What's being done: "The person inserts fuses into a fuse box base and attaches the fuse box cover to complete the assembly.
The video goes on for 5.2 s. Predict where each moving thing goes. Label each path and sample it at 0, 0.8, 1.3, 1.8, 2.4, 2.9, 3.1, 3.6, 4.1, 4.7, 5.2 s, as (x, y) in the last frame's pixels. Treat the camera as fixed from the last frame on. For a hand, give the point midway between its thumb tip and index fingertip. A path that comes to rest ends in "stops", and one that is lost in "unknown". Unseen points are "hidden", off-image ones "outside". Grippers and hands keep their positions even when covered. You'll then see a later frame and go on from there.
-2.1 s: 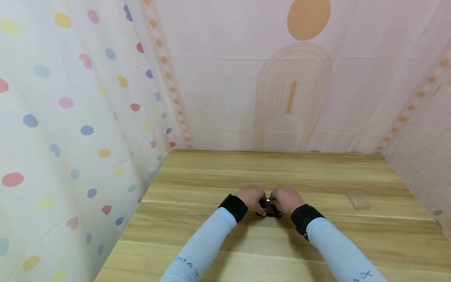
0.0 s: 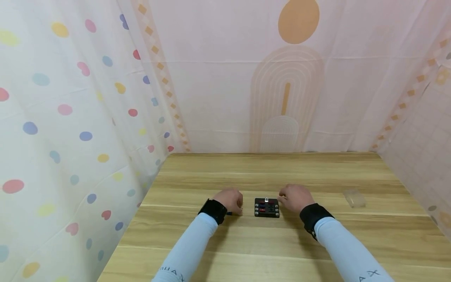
small blue blade fuse: hidden hidden hidden hidden hidden (242, 203) (242, 203) (243, 204) (243, 204) (246, 200) (251, 198)
left hand: (231, 210) (231, 204) (230, 207) (231, 204) (230, 206) (230, 205) (230, 205) (231, 205) (231, 205) (235, 201) (240, 199)

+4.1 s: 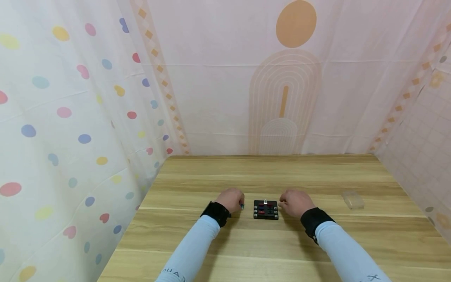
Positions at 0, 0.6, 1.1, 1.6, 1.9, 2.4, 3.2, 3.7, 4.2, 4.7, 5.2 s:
small blue blade fuse: (242, 206) (245, 202) (250, 199) (259, 197) (264, 198) (266, 197) (268, 197) (267, 197) (267, 197) hidden hidden
left hand: (231, 207) (234, 203) (239, 201) (248, 198) (251, 198) (255, 198) stops
right hand: (269, 202) (269, 202) (268, 201) (260, 199) stops

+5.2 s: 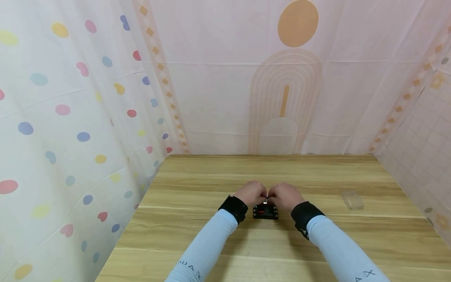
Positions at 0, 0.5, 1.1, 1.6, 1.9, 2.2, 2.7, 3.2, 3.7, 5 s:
left hand: (255, 199) (255, 199) (253, 200) (252, 206) (251, 210) (250, 212) stops
right hand: (258, 198) (257, 198) (258, 198) (258, 199) (258, 201) (258, 202) (259, 205) (259, 207) stops

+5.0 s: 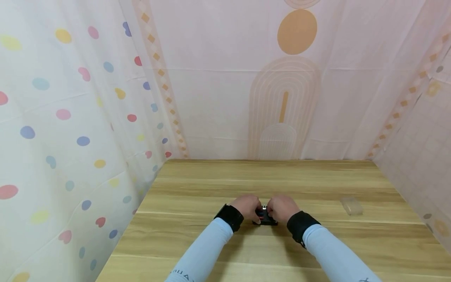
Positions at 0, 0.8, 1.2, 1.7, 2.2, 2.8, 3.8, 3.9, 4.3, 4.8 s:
left hand: (248, 219) (248, 219) (248, 219) (248, 218) (248, 218) (248, 214) (228, 210) (226, 210) (222, 215) (219, 219)
right hand: (259, 214) (259, 214) (259, 214) (259, 214) (259, 214) (259, 213) (268, 203) stops

